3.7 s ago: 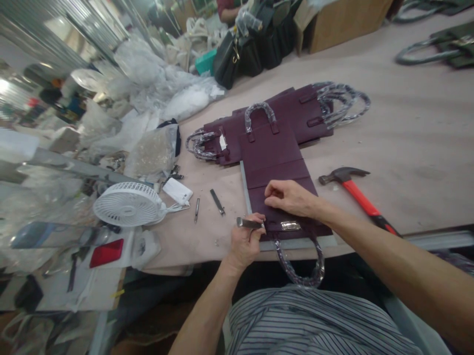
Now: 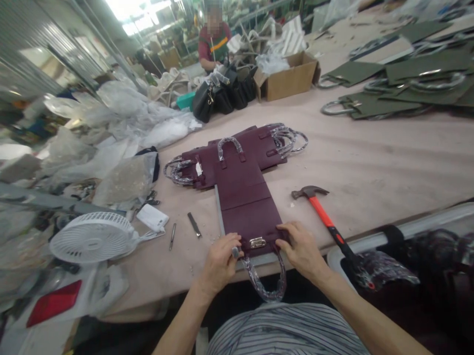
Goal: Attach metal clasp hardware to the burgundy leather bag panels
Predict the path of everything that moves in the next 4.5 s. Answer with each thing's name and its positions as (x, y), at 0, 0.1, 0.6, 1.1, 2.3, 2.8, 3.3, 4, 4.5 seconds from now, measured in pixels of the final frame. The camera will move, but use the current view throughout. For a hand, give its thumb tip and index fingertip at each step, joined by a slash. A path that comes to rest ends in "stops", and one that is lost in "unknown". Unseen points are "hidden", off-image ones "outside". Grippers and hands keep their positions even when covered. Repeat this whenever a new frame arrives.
red-handled claw hammer: (326, 220) (326, 220) (326, 220) (326, 220) (326, 220) (326, 220) (328, 222) (395, 235) (344, 265)
two-pronged metal punch: (236, 252) (222, 242) (209, 237) (257, 226) (262, 230) (270, 233) (277, 232) (279, 229) (278, 237)
left hand: (237, 248)/(240, 246) (232, 246)/(235, 243) (223, 238)/(223, 237) (269, 231)/(270, 228) (272, 234)/(275, 231) (277, 236)/(279, 233) (279, 238)/(283, 235) (280, 238)/(283, 239) (279, 239)/(282, 239)
right hand: (279, 239)/(276, 229) (280, 238)/(276, 229) (281, 239)/(277, 229) (289, 244)/(286, 238) (303, 253)/(298, 250) (320, 265)/(317, 261) (335, 240)/(336, 233) (373, 257)/(382, 267) (415, 287)/(419, 292)

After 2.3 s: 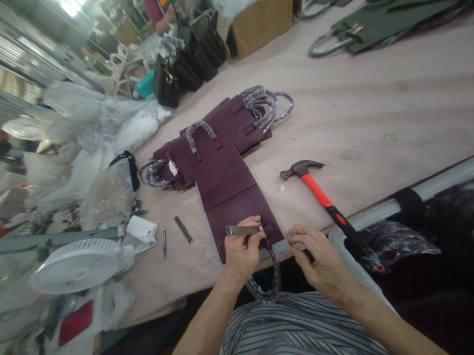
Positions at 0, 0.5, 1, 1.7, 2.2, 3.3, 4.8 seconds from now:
red-handled claw hammer: (324, 201) (324, 201) (325, 202) (417, 263) (336, 288) (317, 202) (317, 202)
two-pronged metal punch: (244, 231) (252, 233) (260, 228) (265, 223) (265, 230) (191, 220) (184, 236)
left hand: (258, 230)/(260, 227) (263, 233)/(265, 229) (266, 234)/(270, 231) (268, 235)/(271, 235) (267, 234)/(270, 235) (202, 229)/(204, 237) (181, 232)/(182, 230)
right hand: (296, 245)/(291, 244) (318, 256)/(313, 253) (335, 222)/(337, 212) (377, 299)/(392, 295) (455, 347)/(456, 327) (275, 237)/(261, 229) (249, 235)/(248, 226)

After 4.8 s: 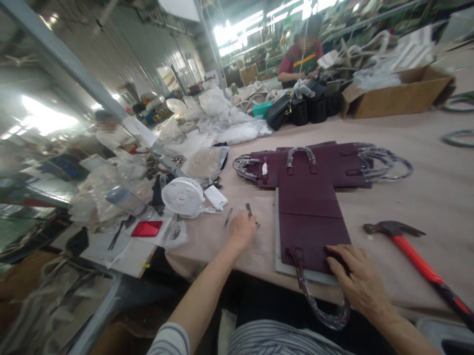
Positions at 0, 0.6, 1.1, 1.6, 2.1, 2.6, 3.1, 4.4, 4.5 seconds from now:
red-handled claw hammer: (421, 264) (421, 264) (421, 264) (421, 264) (421, 264) (423, 267) (418, 286) hidden hidden
two-pronged metal punch: (254, 223) (247, 239) stops
dark flat chisel punch: (249, 210) (245, 211) (289, 231) (299, 246) (305, 249) (309, 251) stops
left hand: (254, 218)/(251, 218) (249, 213)/(248, 219) (300, 239)/(292, 236) (307, 252)/(308, 249) (309, 252)/(313, 252) (311, 254)/(316, 253) (313, 256)/(317, 256) stops
right hand: (331, 256)/(327, 249) (336, 258)/(329, 252) (336, 258)/(329, 251) (338, 258)/(329, 252) (338, 258)/(329, 251) (403, 268)/(403, 260) (398, 279)/(407, 281) unknown

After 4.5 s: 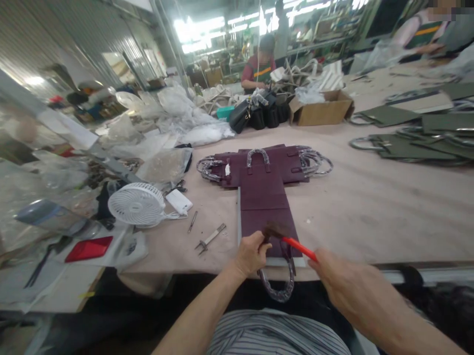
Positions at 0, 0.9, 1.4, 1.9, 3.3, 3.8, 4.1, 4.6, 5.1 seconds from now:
red-handled claw hammer: hidden (333, 243) (333, 243) (333, 243) (329, 246) (335, 246) (333, 244) (331, 241) (323, 239)
dark flat chisel punch: (266, 238) (259, 234) (251, 234) (261, 238) (268, 238) (273, 237) (273, 234) (273, 237) (260, 228)
left hand: (267, 243)/(270, 242) (265, 238)/(268, 238) (259, 235)/(260, 233) (267, 240)/(270, 237) (272, 241)/(275, 240) (273, 242)/(277, 242) (274, 242)/(277, 241) (275, 242)/(278, 239) (265, 228)/(266, 229)

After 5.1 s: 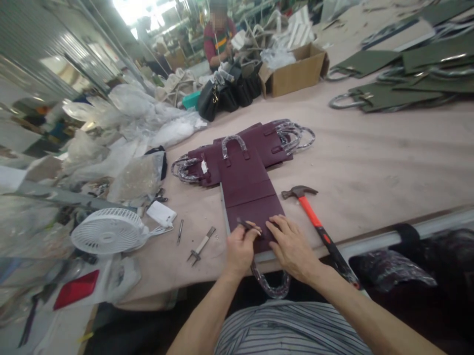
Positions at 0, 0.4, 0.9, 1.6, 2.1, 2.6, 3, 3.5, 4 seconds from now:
red-handled claw hammer: (316, 223) (316, 223) (316, 223) (316, 223) (316, 223) (313, 219) (314, 223) (319, 227) (324, 230)
dark flat chisel punch: (247, 226) (212, 226) (201, 222) stops
thin round metal punch: (180, 232) (180, 232) (182, 228) (184, 223) (242, 226) (253, 231) (259, 231) (262, 231) (263, 231)
left hand: (250, 226)/(252, 226) (218, 226)/(217, 224) (189, 225)/(190, 222) (185, 231)/(181, 231) (244, 226)/(246, 229) (250, 227)/(254, 231) (258, 233)/(262, 236) stops
right hand: (273, 240)/(265, 224) (273, 240)/(265, 224) (272, 238)/(266, 224) (270, 238)/(264, 222) (282, 233)/(279, 217) (316, 230)/(315, 222) (309, 229)/(310, 232) unknown

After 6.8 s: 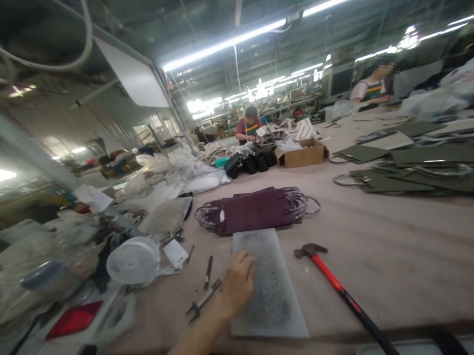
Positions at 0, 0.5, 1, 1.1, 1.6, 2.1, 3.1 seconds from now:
burgundy leather bag panel with white-wrapped clasp: (256, 210) (252, 209) (228, 226) (229, 243) (249, 251) (250, 249) (253, 251)
left hand: (247, 267)/(254, 259) (206, 225)/(210, 226) (204, 272)/(207, 272) (226, 311)/(233, 303) outside/(287, 342) outside/(288, 332) (205, 284)/(201, 286)

